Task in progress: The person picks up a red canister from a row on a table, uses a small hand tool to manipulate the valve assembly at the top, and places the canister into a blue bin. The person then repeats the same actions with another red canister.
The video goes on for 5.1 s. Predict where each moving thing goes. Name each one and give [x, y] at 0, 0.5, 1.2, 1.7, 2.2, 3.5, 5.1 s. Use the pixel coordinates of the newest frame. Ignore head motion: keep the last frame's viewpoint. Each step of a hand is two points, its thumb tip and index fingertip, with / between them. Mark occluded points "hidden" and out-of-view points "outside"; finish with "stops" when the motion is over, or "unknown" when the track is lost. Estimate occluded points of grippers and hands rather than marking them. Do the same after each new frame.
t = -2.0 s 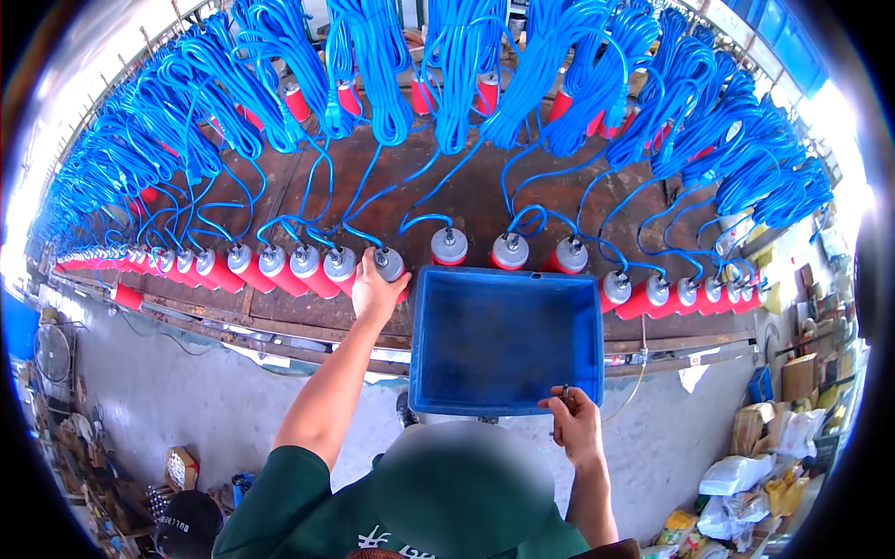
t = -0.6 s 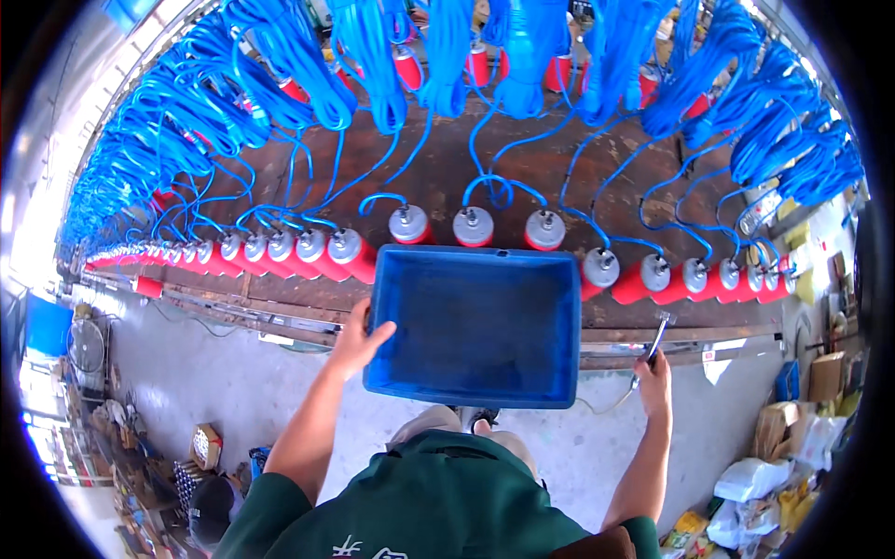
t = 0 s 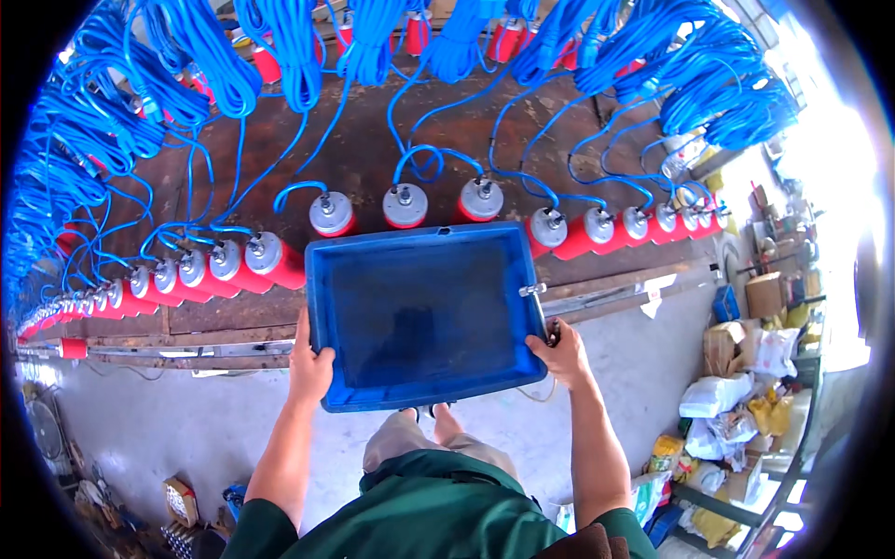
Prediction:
blue plastic bin: [424, 317] [447, 335] [570, 317] [601, 302] [604, 285] [612, 270] [614, 269]
metal T-handle tool: [552, 337] [564, 356] [655, 323] [681, 307] [682, 290] [673, 243] [688, 307]
air hose with metal nozzle: [540, 313] [553, 339] [651, 307] [682, 290] [683, 272] hidden [685, 256]
red canister with blue cord: [331, 217] [331, 217] [331, 217] [331, 217] [331, 217] [331, 217] [498, 328]
left hand: [323, 349]/[306, 299] [345, 373]/[326, 318] [492, 361]/[468, 315] [547, 338]/[530, 296] [549, 316]/[532, 273] [544, 297]/[520, 286] [461, 319]/[424, 313]
right hand: [527, 338]/[545, 340] [543, 362]/[558, 365] [640, 327]/[644, 326] [667, 306]/[673, 311] [668, 289]/[673, 293] [672, 249]/[673, 249] [693, 322]/[692, 318]

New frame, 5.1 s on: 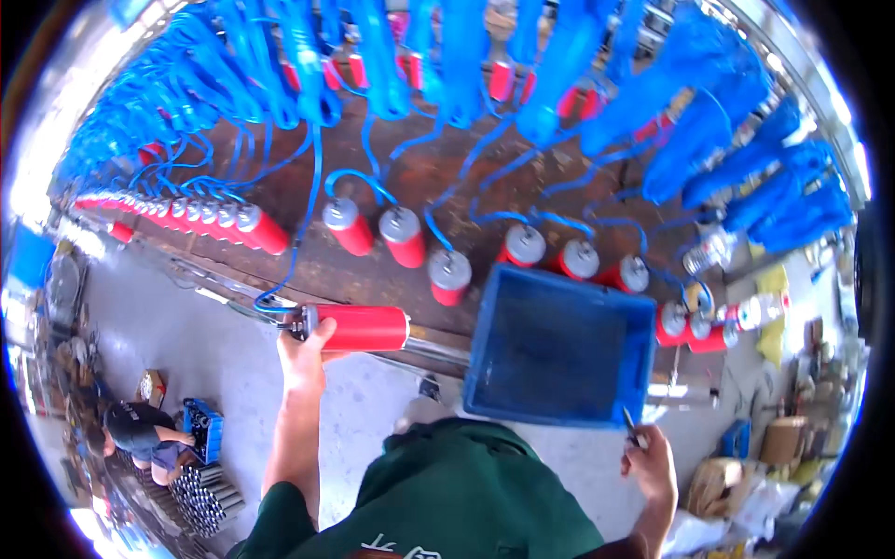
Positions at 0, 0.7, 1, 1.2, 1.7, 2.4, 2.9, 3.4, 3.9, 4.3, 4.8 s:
metal T-handle tool: [632, 429] [558, 380] [553, 365] [546, 373] [545, 371] [541, 367] stops
red canister with blue cord: [355, 328] [471, 344] [470, 341] [468, 340] [469, 340] [469, 340] [472, 340] [460, 333] stops
left hand: [339, 309]/[326, 296] [428, 312]/[444, 317] [424, 310]/[442, 315] [424, 309]/[441, 315] [424, 308]/[442, 314] [425, 307]/[444, 313] [428, 308]/[444, 311] [416, 303]/[432, 306] stops
right hand: [629, 448]/[631, 443] [569, 395]/[567, 379] [568, 373]/[566, 360] [558, 384]/[557, 371] [557, 382]/[554, 372] [571, 357]/[564, 373] [566, 360]/[561, 377] [552, 374]/[558, 349] [552, 381]/[556, 358] [548, 369]/[545, 359] [557, 380]/[559, 357]

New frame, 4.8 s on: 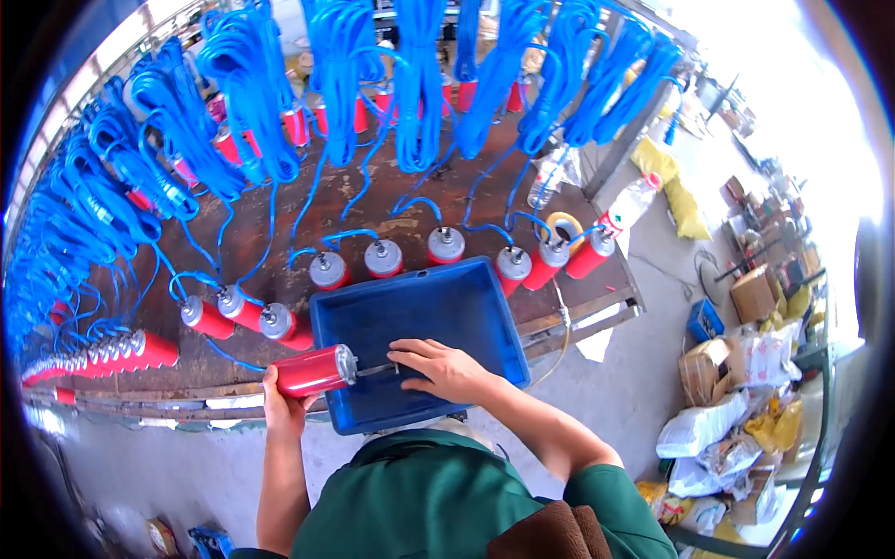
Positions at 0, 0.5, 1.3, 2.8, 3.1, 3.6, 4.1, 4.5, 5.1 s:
metal T-handle tool: [379, 369] [377, 372] [376, 371] [396, 362] [386, 363] [373, 365] [379, 363] [414, 358] [473, 340]
air hose with metal nozzle: [562, 307] [562, 307] [562, 307] [557, 356] [465, 390] [446, 397] [453, 395] [583, 314] [569, 318]
red canister with blue cord: [313, 372] [306, 378] [303, 376] [322, 366] [318, 366] [313, 368] [316, 369] [359, 361] [416, 346]
left hand: [267, 365]/[293, 359] [286, 365]/[298, 358] [289, 355]/[301, 352] [272, 358]/[289, 357] [276, 359]/[296, 354] [277, 359]/[299, 354] [280, 360]/[300, 355] [333, 354]/[312, 345] [379, 340]/[381, 345]
right hand: [404, 375]/[396, 354] [410, 345]/[409, 351] [416, 368]/[409, 341] [572, 334]/[568, 315] [449, 344]/[441, 347] [434, 345]/[424, 348] [436, 345]/[430, 342] [592, 279]/[585, 270] [561, 286]/[569, 288]

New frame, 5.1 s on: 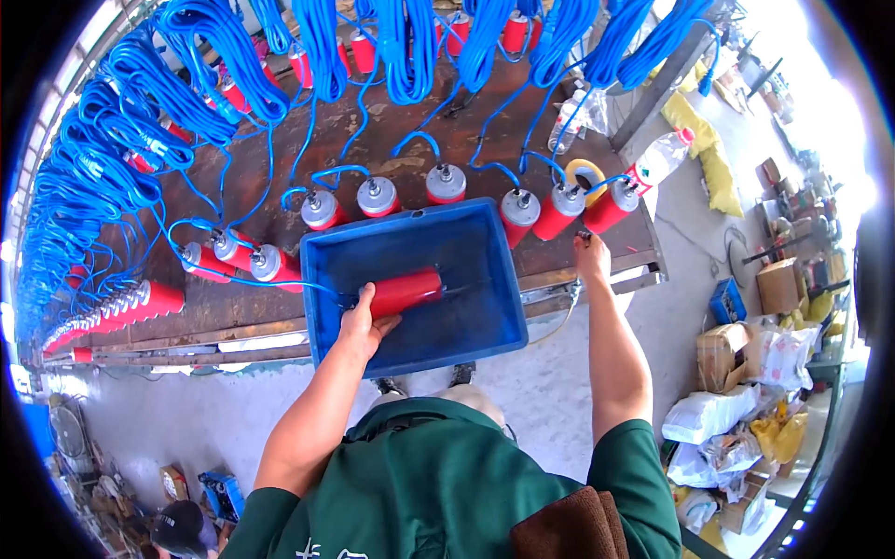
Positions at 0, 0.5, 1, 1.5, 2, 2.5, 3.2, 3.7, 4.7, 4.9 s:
metal T-handle tool: [460, 289] [445, 284] [445, 284] [445, 284] [445, 284] [445, 284] [445, 284] [445, 284] [462, 299] [457, 307]
left hand: [373, 284]/[378, 290] [383, 317]/[378, 306] [390, 336]/[381, 315] [420, 338]/[403, 311] [417, 343]/[401, 314] [387, 343]/[374, 316] [323, 292]/[325, 272] [359, 292]/[360, 269] [396, 323]/[409, 267] [369, 316]/[403, 268]
right hand: [576, 237]/[584, 240] [576, 238]/[577, 233] [555, 271]/[555, 262] [523, 295]/[524, 282] [524, 294]/[527, 282] [520, 296]/[521, 283] [519, 296]/[521, 283] [518, 296]/[520, 283] [506, 293]/[510, 282] [506, 292]/[511, 280]

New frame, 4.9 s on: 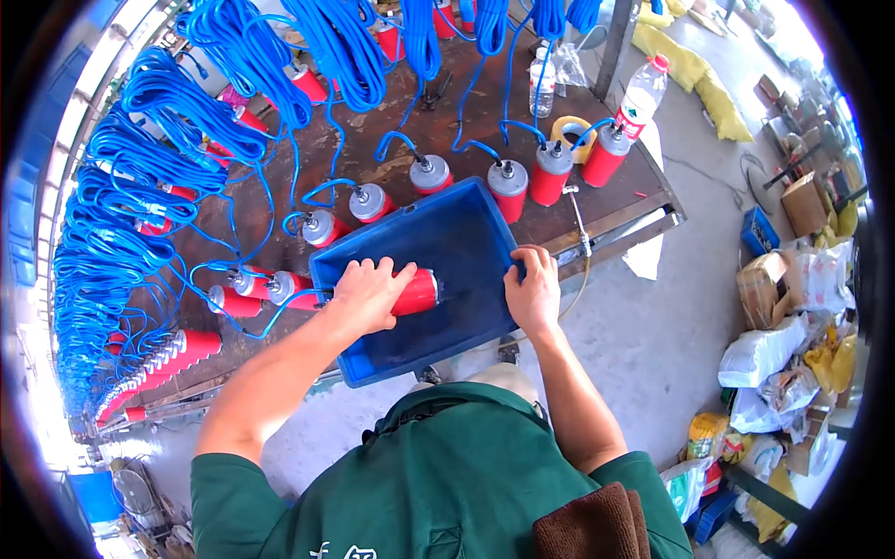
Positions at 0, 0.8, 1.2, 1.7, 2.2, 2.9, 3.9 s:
metal T-handle tool: [456, 291] [402, 317] [397, 317] [408, 308] [410, 304] [403, 314] [377, 327]
red canister with blue cord: [399, 293] [336, 332] [331, 335] [339, 333] [340, 331] [335, 332] [326, 333]
left hand: [387, 318]/[410, 265] [350, 354]/[355, 301] [350, 349]/[346, 294] [359, 347]/[353, 294] [363, 345]/[353, 289] [358, 346]/[349, 294] [346, 355]/[345, 304]
right hand: [515, 267]/[518, 254] [420, 298]/[444, 314] [425, 312]/[435, 299] [433, 291]/[426, 294] [434, 300]/[415, 277] [423, 311]/[406, 285] [403, 330]/[404, 319]

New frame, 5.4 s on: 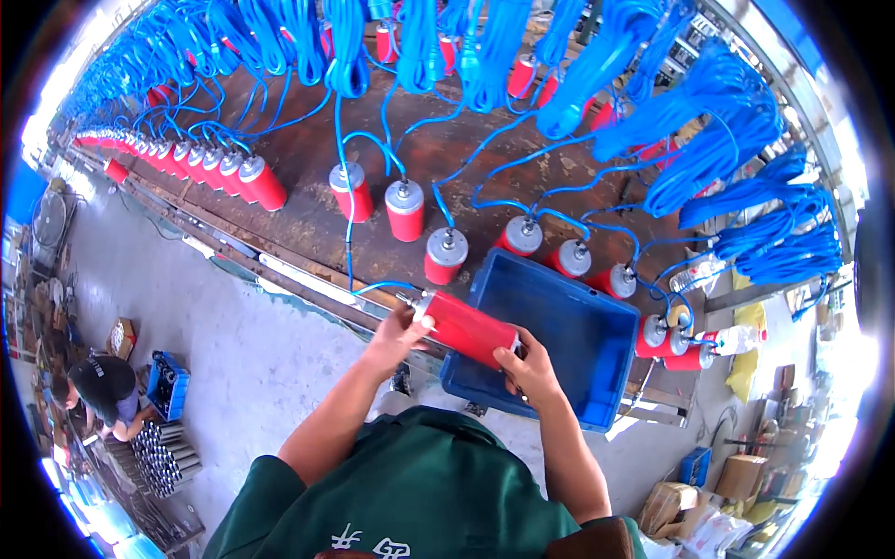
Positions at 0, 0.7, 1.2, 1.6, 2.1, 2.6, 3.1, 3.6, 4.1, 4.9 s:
metal T-handle tool: [520, 390] [558, 426] [551, 429] [558, 402] [549, 413] [533, 406] [542, 380] [534, 371] [517, 371] [514, 363]
red canister with blue cord: [468, 330] [302, 218] [304, 194] [296, 190] stops
red canister with blue cord: [351, 191] [351, 191] [351, 191] [355, 191] [348, 189] [339, 216] [419, 320] [447, 328] stops
left hand: [433, 314]/[427, 310] [312, 214]/[289, 188] [315, 191]/[290, 168] [359, 220]/[354, 212] [359, 194]/[344, 162] [350, 217]/[318, 196] [379, 293]/[391, 294] [405, 296]/[420, 303] stops
right hand: [495, 347]/[501, 330] [563, 373]/[561, 367] [559, 382]/[559, 374] [559, 389]/[559, 360] [559, 388]/[551, 382] [545, 381]/[532, 377] [539, 401]/[538, 377] [542, 384]/[548, 373] [527, 382]/[528, 373] [545, 365]/[534, 374]

